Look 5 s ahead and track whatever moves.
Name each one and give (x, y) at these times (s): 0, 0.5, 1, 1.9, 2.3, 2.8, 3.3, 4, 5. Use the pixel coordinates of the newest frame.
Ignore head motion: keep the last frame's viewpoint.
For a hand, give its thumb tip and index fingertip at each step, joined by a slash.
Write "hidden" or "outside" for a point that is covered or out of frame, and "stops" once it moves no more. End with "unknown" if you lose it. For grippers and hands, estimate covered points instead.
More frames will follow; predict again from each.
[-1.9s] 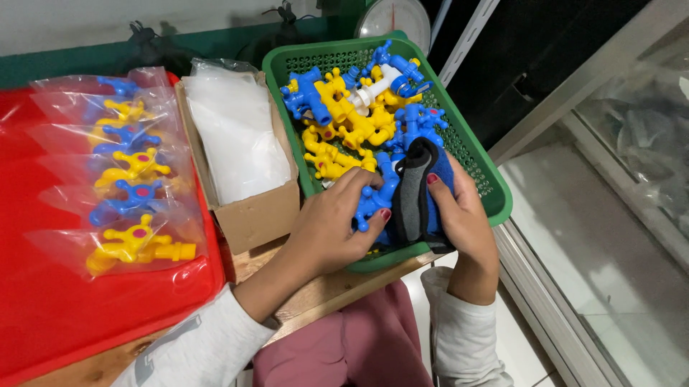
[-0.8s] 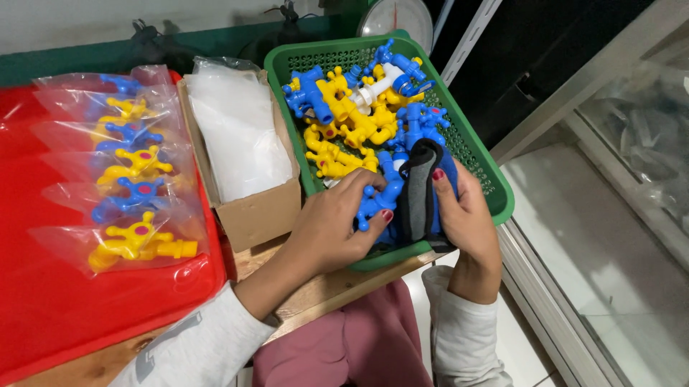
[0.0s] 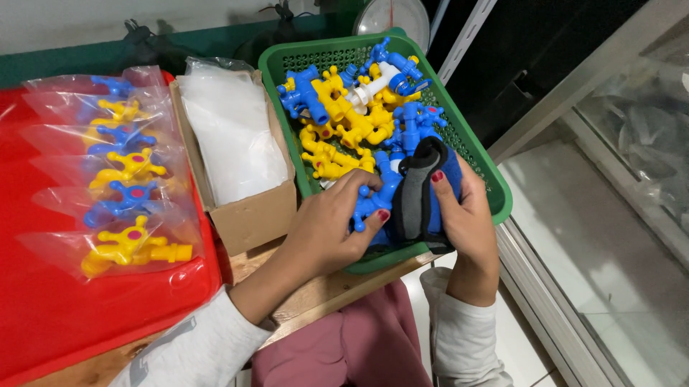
blue plastic faucet: (380, 197) (380, 198) (379, 198) (355, 182) (350, 182) (329, 170) (366, 181) (385, 199) (383, 199)
blue, grey and black cloth: (422, 197) (421, 195) (419, 196) (414, 195) (406, 207) (408, 200) (414, 211) (439, 209) (435, 220)
left hand: (385, 214)/(379, 188) (384, 213)/(380, 187) (382, 213)/(379, 186) (352, 196)/(328, 184) (353, 193)/(322, 194) (343, 187)/(322, 166) (371, 197)/(370, 159) (405, 223)/(392, 174) (391, 224)/(396, 184)
right hand: (435, 166)/(420, 153) (429, 169)/(421, 145) (433, 167)/(424, 140) (446, 156)/(450, 119) (440, 163)/(424, 143) (443, 166)/(437, 137) (435, 194)/(440, 146) (471, 183)/(451, 178) (466, 200)/(468, 192)

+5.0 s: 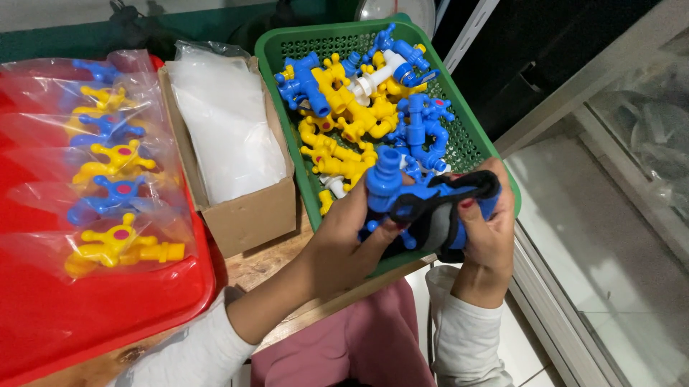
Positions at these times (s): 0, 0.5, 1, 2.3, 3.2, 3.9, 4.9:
blue plastic faucet: (390, 191) (384, 178) (390, 196) (384, 177) (368, 168) (391, 176) (412, 200)
blue, grey and black cloth: (441, 213) (417, 221) (445, 210) (420, 218) (434, 200) (417, 209) (426, 225)
left hand: (399, 217)/(404, 176) (375, 197)/(386, 167) (406, 225)/(401, 175) (388, 200)/(385, 160) (374, 206)/(359, 157) (406, 236)/(385, 174) (404, 259)/(398, 198)
right hand: (474, 193)/(476, 185) (426, 212)/(441, 197) (477, 186)/(471, 183) (434, 200)/(446, 179) (476, 176)/(468, 157) (419, 200)/(420, 157) (413, 231)/(408, 205)

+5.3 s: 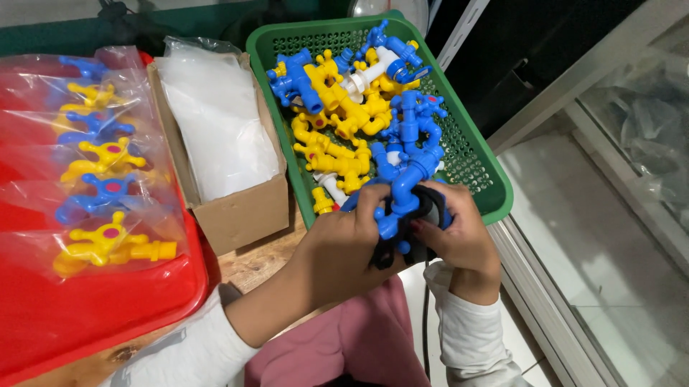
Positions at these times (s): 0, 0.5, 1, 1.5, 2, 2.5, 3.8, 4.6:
blue plastic faucet: (404, 193) (401, 190) (413, 195) (414, 208) (410, 203) (409, 193) (411, 192) (415, 197)
left hand: (409, 251)/(386, 193) (418, 251)/(386, 194) (417, 258)/(400, 198) (402, 265)/(399, 200) (403, 251)/(396, 197) (408, 239)/(400, 193) (413, 244)/(398, 183) (417, 257)/(401, 193)
right hand: (408, 219)/(403, 210) (412, 210)/(413, 212) (423, 213)/(418, 217) (410, 244)/(405, 210) (413, 240)/(403, 203) (427, 216)/(419, 213) (425, 212)/(410, 206) (420, 221)/(402, 205)

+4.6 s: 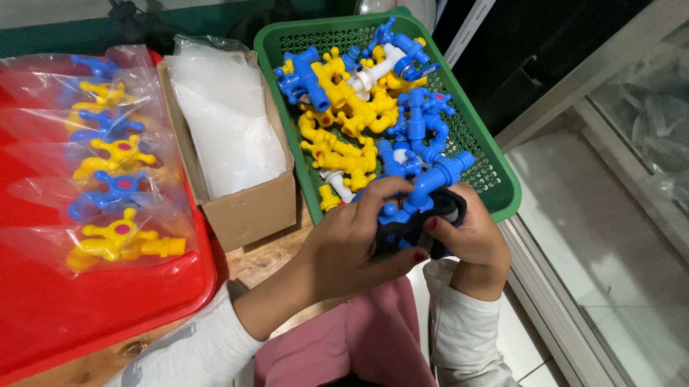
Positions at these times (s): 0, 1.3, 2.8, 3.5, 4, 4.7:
blue, grey and black cloth: (424, 225) (427, 227) (424, 220) (421, 223) (411, 236) (427, 226)
left hand: (422, 254)/(406, 190) (417, 263)/(407, 210) (403, 226)/(397, 179) (380, 220)/(392, 172) (396, 201)/(402, 175) (424, 257)/(400, 156)
right hand: (426, 217)/(408, 202) (415, 242)/(409, 207) (427, 205)/(437, 214) (432, 209)/(438, 205) (412, 236)/(407, 173) (436, 205)/(419, 184)

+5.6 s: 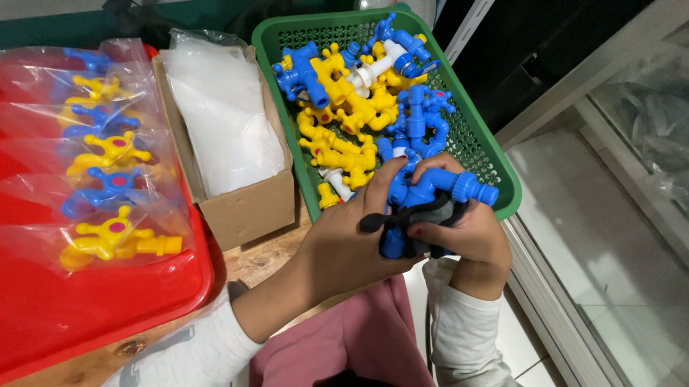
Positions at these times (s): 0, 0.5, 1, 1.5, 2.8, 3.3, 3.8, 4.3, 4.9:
left hand: (423, 251)/(398, 159) (425, 248)/(407, 181) (419, 253)/(402, 163) (416, 257)/(410, 176) (422, 265)/(410, 175) (421, 263)/(416, 184) (423, 262)/(411, 174) (422, 265)/(415, 182) (424, 264)/(415, 182)
right hand: (409, 228)/(412, 182) (430, 206)/(414, 184) (411, 231)/(416, 187) (427, 215)/(417, 170) (425, 212)/(419, 182) (425, 212)/(421, 181) (426, 211)/(421, 180) (429, 207)/(420, 180) (429, 205)/(421, 179)

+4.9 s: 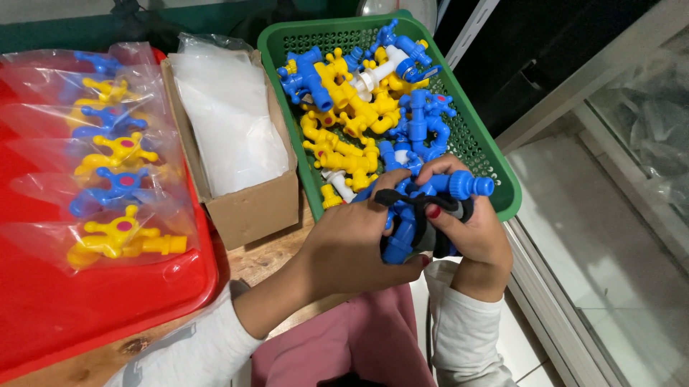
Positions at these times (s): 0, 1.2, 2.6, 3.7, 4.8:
blue, grey and black cloth: (428, 223) (436, 221) (418, 237) (418, 234) (423, 220)
left hand: (423, 265)/(415, 183) (434, 256)/(411, 181) (389, 202)/(404, 207) (372, 178)/(403, 217) (377, 189)/(409, 182)
right hand: (428, 207)/(420, 181) (437, 199)/(424, 187) (413, 227)/(429, 199) (415, 223)/(425, 198) (405, 212)/(421, 181)

